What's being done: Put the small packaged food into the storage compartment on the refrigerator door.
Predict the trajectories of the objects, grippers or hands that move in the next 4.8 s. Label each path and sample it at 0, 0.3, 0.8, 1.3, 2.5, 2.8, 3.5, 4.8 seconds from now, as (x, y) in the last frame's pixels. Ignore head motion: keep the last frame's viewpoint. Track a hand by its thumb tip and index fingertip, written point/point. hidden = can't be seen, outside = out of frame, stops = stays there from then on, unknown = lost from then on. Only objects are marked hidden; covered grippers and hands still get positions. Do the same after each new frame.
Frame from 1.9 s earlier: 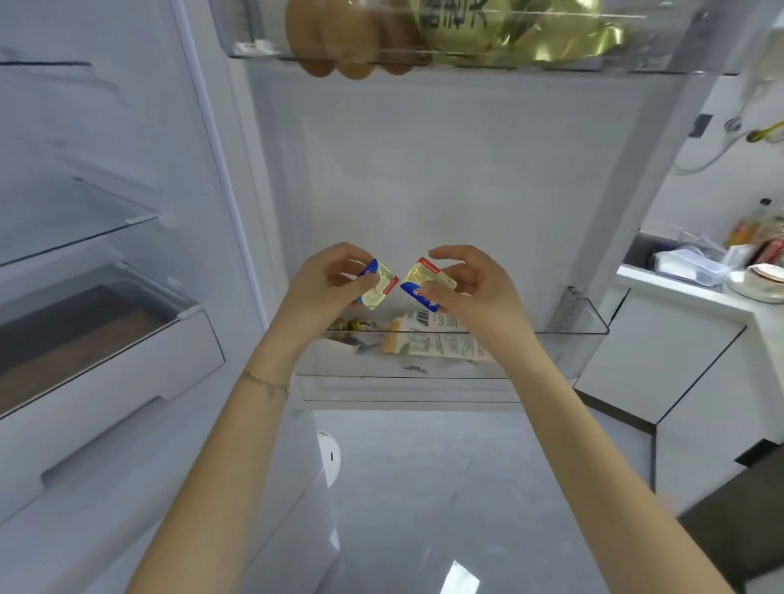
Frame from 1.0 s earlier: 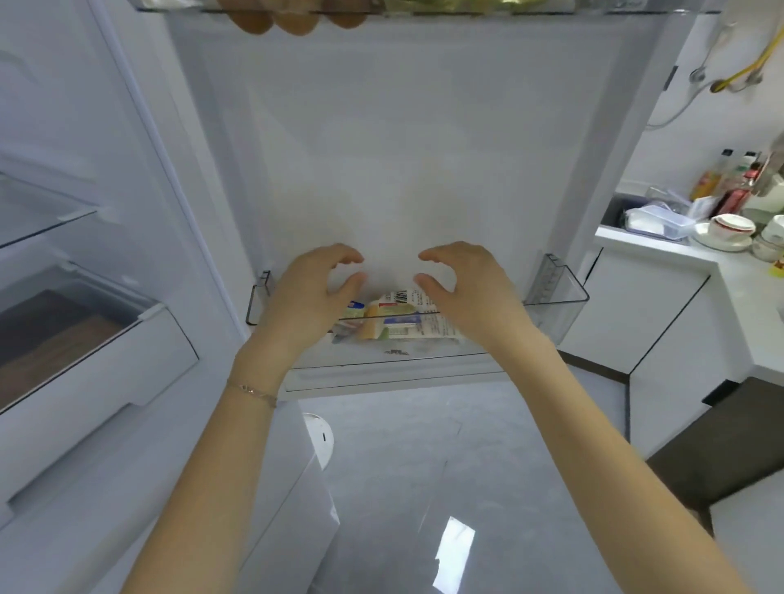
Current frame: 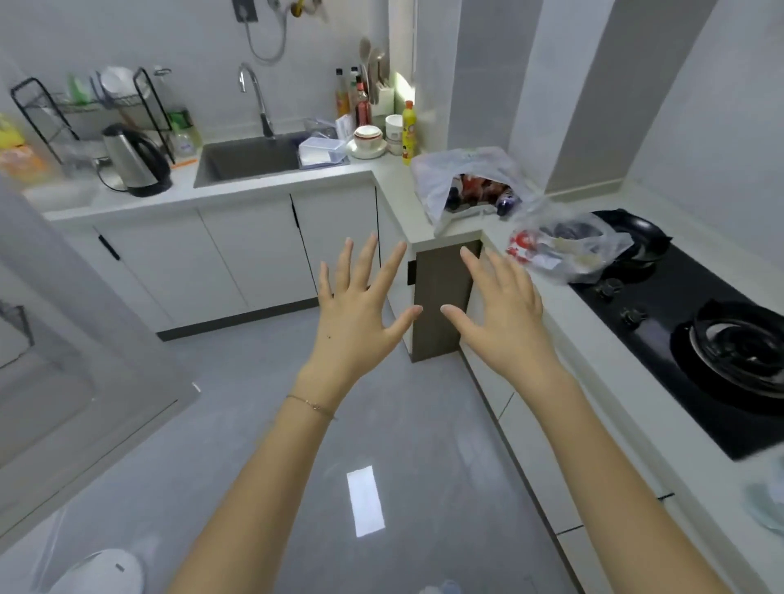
yellow and white chestnut pouch: hidden hidden (561, 237) (561, 237) (555, 234) (576, 213) (548, 198) (546, 197)
left hand: (419, 301)/(400, 240) (489, 263)/(479, 214) (527, 204)/(525, 175) (556, 198)/(560, 176) (548, 221)/(555, 221) (562, 208)/(562, 203) (550, 201)/(549, 199) (548, 198)/(548, 196)
right hand: (446, 300)/(467, 243) (528, 264)/(549, 220) (560, 222)/(583, 195) (583, 207)/(603, 186) (560, 236)/(568, 233) (574, 214)/(580, 219) (571, 238)/(570, 234) (563, 230)/(572, 236)

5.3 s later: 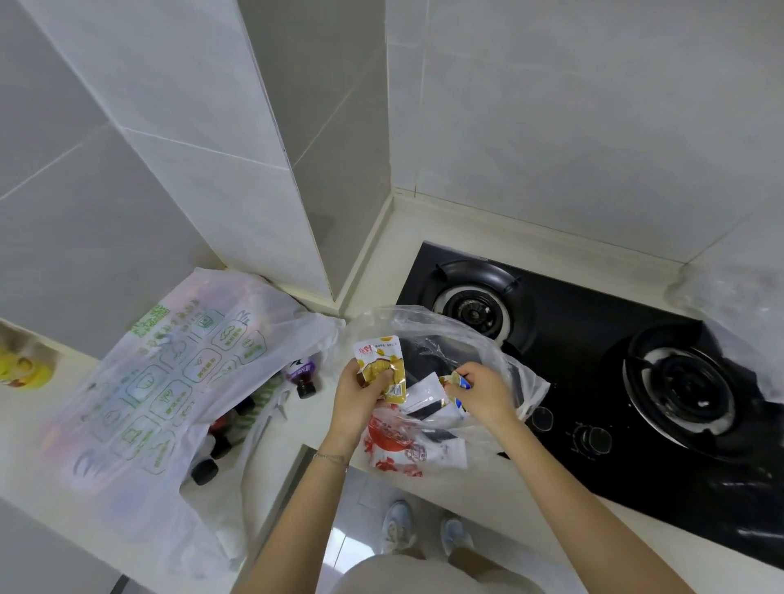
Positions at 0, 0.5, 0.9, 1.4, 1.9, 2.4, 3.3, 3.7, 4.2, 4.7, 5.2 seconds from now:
yellow and white chestnut pouch: (381, 369) (375, 452) outside hidden hidden hidden hidden hidden hidden hidden hidden
small blue and gold butter pack: (457, 386) (436, 410) outside outside hidden hidden hidden hidden hidden hidden hidden
left hand: (387, 371)/(384, 358) (389, 456)/(376, 445) outside unknown
right hand: (448, 387)/(455, 385) (432, 422)/(437, 415) outside unknown

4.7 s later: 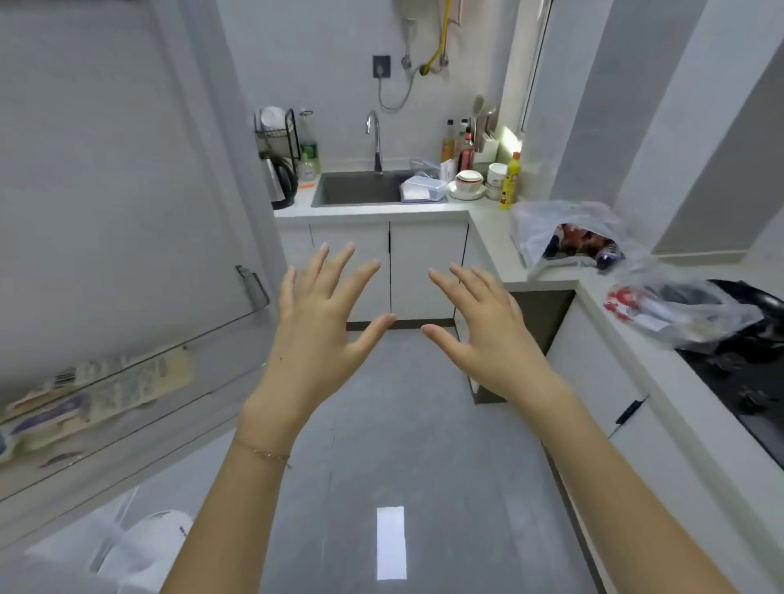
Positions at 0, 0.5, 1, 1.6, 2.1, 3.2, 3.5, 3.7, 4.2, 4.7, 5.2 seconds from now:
long white stick packet: hidden hidden hidden (670, 277) (662, 295) (669, 270) (665, 267) (663, 263) (669, 257) (679, 252) (682, 261)
yellow and white chestnut pouch: hidden hidden hidden hidden hidden (685, 310) (677, 312) (675, 309) (685, 278) (697, 276) (702, 277)
left hand: (391, 312)/(378, 263) (599, 294)/(587, 255) (630, 259)/(628, 238) (647, 275)/(647, 262) (660, 280)/(657, 287) (658, 273)/(663, 270) (658, 269)/(659, 268) (657, 266)/(659, 263) (667, 257)/(667, 257) (679, 251)/(678, 253) (681, 259)/(682, 261)
right hand: (424, 322)/(431, 264) (634, 315)/(655, 269) (673, 273)/(695, 249) (680, 278)/(690, 274) (671, 303)/(674, 302) (690, 301)/(694, 303) (689, 314)/(684, 306) (689, 310)/(682, 307) (697, 277)/(698, 275) (718, 275)/(713, 279) (692, 272)/(701, 279)

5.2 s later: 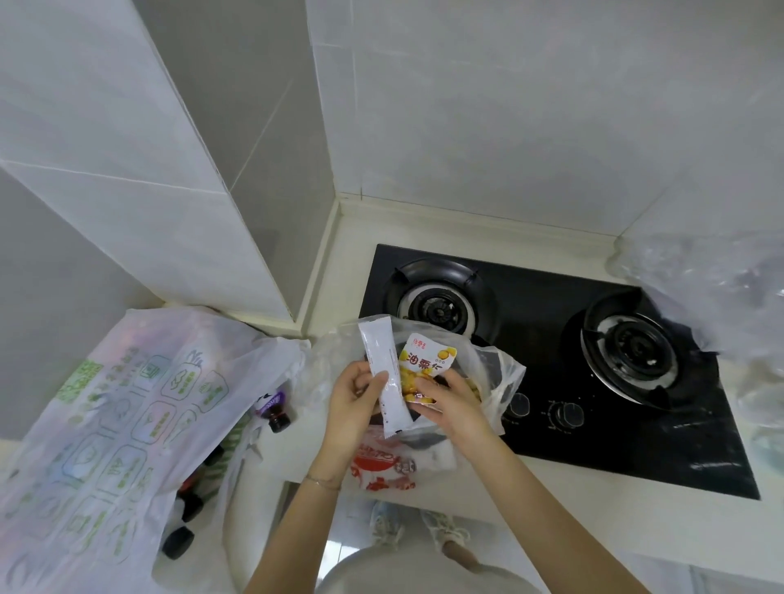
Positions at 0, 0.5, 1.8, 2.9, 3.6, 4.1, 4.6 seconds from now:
long white stick packet: (386, 375) (356, 400) outside hidden hidden hidden hidden
yellow and white chestnut pouch: (424, 370) (417, 375) outside hidden hidden hidden hidden
left hand: (382, 374)/(383, 370) (354, 399)/(353, 397) outside unknown
right hand: (414, 381)/(419, 364) (409, 389)/(413, 370) outside unknown

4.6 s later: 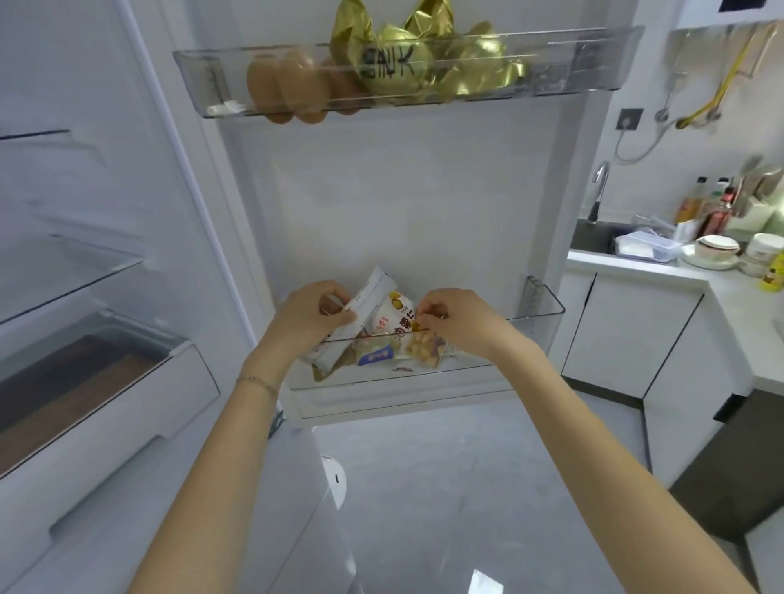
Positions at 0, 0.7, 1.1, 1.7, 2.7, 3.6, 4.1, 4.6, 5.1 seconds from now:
yellow and white chestnut pouch: (404, 328) (372, 323) stops
left hand: (354, 314)/(351, 309) (508, 280)/(485, 240) (764, 296)/(736, 255) outside outside outside outside outside outside
right hand: (423, 316)/(419, 323) (548, 278)/(546, 252) outside outside outside outside outside outside outside

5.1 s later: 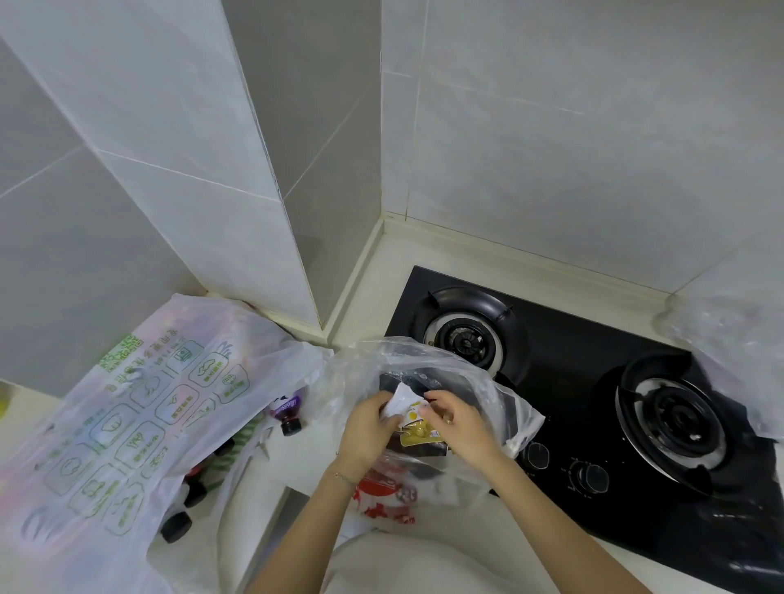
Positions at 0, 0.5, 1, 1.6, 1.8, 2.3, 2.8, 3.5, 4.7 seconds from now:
long white stick packet: (401, 402) (375, 402) (370, 384) (339, 405) (305, 473) outside hidden hidden hidden
yellow and white chestnut pouch: (420, 425) (425, 409) (437, 376) (399, 378) (369, 417) outside hidden hidden hidden
left hand: (399, 415)/(402, 404) (374, 382)/(369, 369) (377, 378)/(360, 362) (344, 395)/(335, 387) (307, 463)/(299, 464) outside unknown
right hand: (420, 409)/(423, 396) (433, 397)/(430, 395) (431, 376)/(438, 359) (402, 389)/(403, 372) (379, 424)/(374, 409) outside unknown

